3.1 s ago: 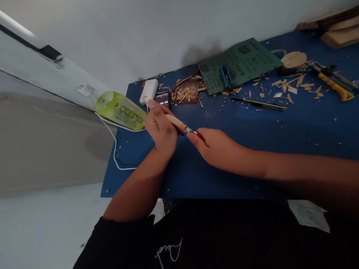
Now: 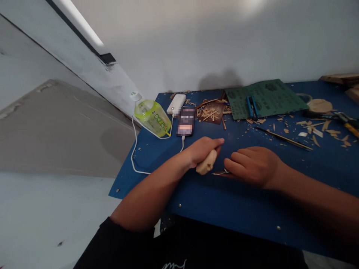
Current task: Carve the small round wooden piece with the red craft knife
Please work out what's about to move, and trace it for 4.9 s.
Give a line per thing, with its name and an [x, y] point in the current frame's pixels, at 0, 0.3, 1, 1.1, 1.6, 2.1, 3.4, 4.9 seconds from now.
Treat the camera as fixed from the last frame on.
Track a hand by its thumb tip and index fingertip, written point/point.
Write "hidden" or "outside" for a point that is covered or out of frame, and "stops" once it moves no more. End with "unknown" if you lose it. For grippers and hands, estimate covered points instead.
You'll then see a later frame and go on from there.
small round wooden piece: [207, 162] [198, 141] [205, 142] [207, 142] [209, 151] [205, 160] [206, 145] [203, 150]
red craft knife: [229, 173] [229, 155] [225, 157] [226, 157] [227, 161] [227, 163] [228, 158] [224, 155]
left hand: [226, 137]/[215, 154] [188, 111]/[196, 132] [193, 116]/[204, 138] [194, 117]/[205, 138] [209, 121]/[209, 142] [221, 137]/[211, 149] [197, 115]/[203, 138] [214, 125]/[207, 141]
right hand: [223, 171]/[231, 167] [221, 159]/[228, 161] [217, 158]/[225, 168] [217, 158]/[225, 167] [222, 161]/[230, 163] [227, 159]/[229, 162] [220, 160]/[227, 166] [226, 156]/[226, 157]

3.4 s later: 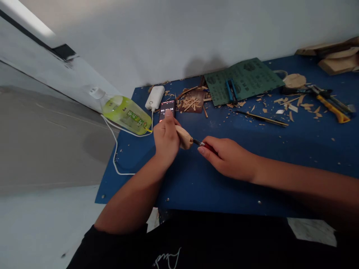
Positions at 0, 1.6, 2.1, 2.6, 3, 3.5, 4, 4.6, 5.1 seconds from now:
small round wooden piece: [183, 137] [185, 143] [182, 140] [180, 136] [184, 138] [189, 153] [186, 145] [188, 148] [190, 154]
red craft knife: [208, 147] [204, 145] [207, 150] [209, 146] [208, 147] [207, 161] [209, 152] [208, 157] [210, 161]
left hand: [167, 108]/[181, 131] [191, 115]/[188, 133] unknown
right hand: [199, 151]/[207, 156] [205, 146]/[208, 147] [201, 156]/[200, 148] [201, 152]/[204, 152] [200, 152]/[204, 153] [201, 164]/[213, 160] [200, 156]/[212, 157] [198, 162]/[211, 161] [206, 167]/[217, 161]

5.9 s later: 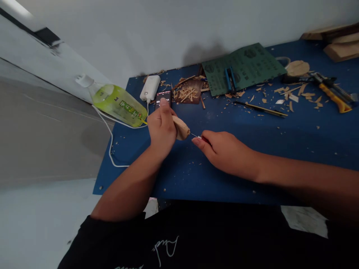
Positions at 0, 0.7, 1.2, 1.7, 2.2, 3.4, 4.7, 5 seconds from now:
small round wooden piece: [181, 128] [178, 129] [181, 129] [179, 126] [180, 126] [184, 119] [185, 124] [186, 128]
red craft knife: [204, 140] [199, 142] [202, 141] [201, 140] [195, 138] [204, 129] [210, 128] [209, 128]
left hand: [164, 97]/[178, 122] [155, 96]/[177, 122] [161, 97]/[181, 123] [161, 94]/[178, 120] [164, 95]/[178, 119] [194, 130]/[185, 115] [196, 129]/[186, 119] [196, 129]/[188, 122]
right hand: [194, 141]/[206, 150] [190, 145]/[205, 156] [191, 145]/[203, 143] [189, 142]/[201, 144] [187, 133]/[198, 153] [196, 126]/[209, 140] [201, 132]/[212, 127] [201, 133]/[211, 127]

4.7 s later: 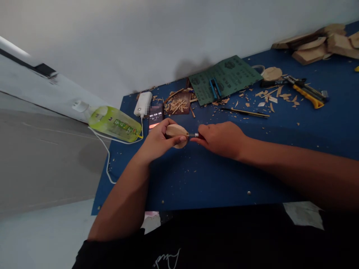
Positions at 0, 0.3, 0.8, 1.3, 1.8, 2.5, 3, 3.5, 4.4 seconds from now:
small round wooden piece: [177, 135] [176, 139] [175, 142] [174, 146] [171, 143] [173, 142] [178, 143] stops
red craft knife: [200, 136] [199, 137] [197, 138] [196, 139] [196, 142] [196, 144] [198, 145] [198, 148] [195, 147]
left hand: [187, 139]/[178, 130] [185, 139]/[179, 133] [179, 119]/[179, 133] [187, 122]/[184, 140] [168, 115]/[174, 133] [166, 115]/[172, 134] [172, 116]/[175, 137] [175, 119]/[173, 140] [175, 119]/[174, 139]
right hand: [192, 140]/[203, 135] [192, 142]/[202, 134] [193, 143]/[200, 138] [191, 142]/[200, 139] [187, 149]/[191, 148] [189, 149]/[197, 148] [190, 147]/[200, 150] [189, 150]/[201, 155] [189, 151]/[199, 150]

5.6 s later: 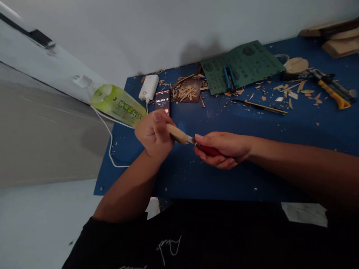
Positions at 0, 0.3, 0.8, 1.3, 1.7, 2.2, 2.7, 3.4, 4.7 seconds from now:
small round wooden piece: [177, 134] [188, 141] [174, 129] [179, 130] [185, 130] [183, 129] [185, 131] [181, 129] hidden
red craft knife: [204, 148] [204, 159] [203, 133] [203, 138] [203, 138] [205, 140] [203, 136] [204, 143] [205, 134]
left hand: [156, 111]/[174, 129] [183, 98]/[188, 130] [175, 97]/[177, 121] [174, 99]/[179, 122] [177, 100]/[182, 123] [172, 101]/[179, 123] [180, 100]/[183, 123] [166, 104]/[178, 121] unknown
right hand: [192, 134]/[202, 157] [193, 146]/[205, 171] [195, 134]/[199, 145] [194, 144]/[201, 149] [198, 142]/[207, 141] [193, 129]/[202, 147] [196, 140]/[206, 143] [190, 132]/[202, 150] [209, 134]/[209, 134]

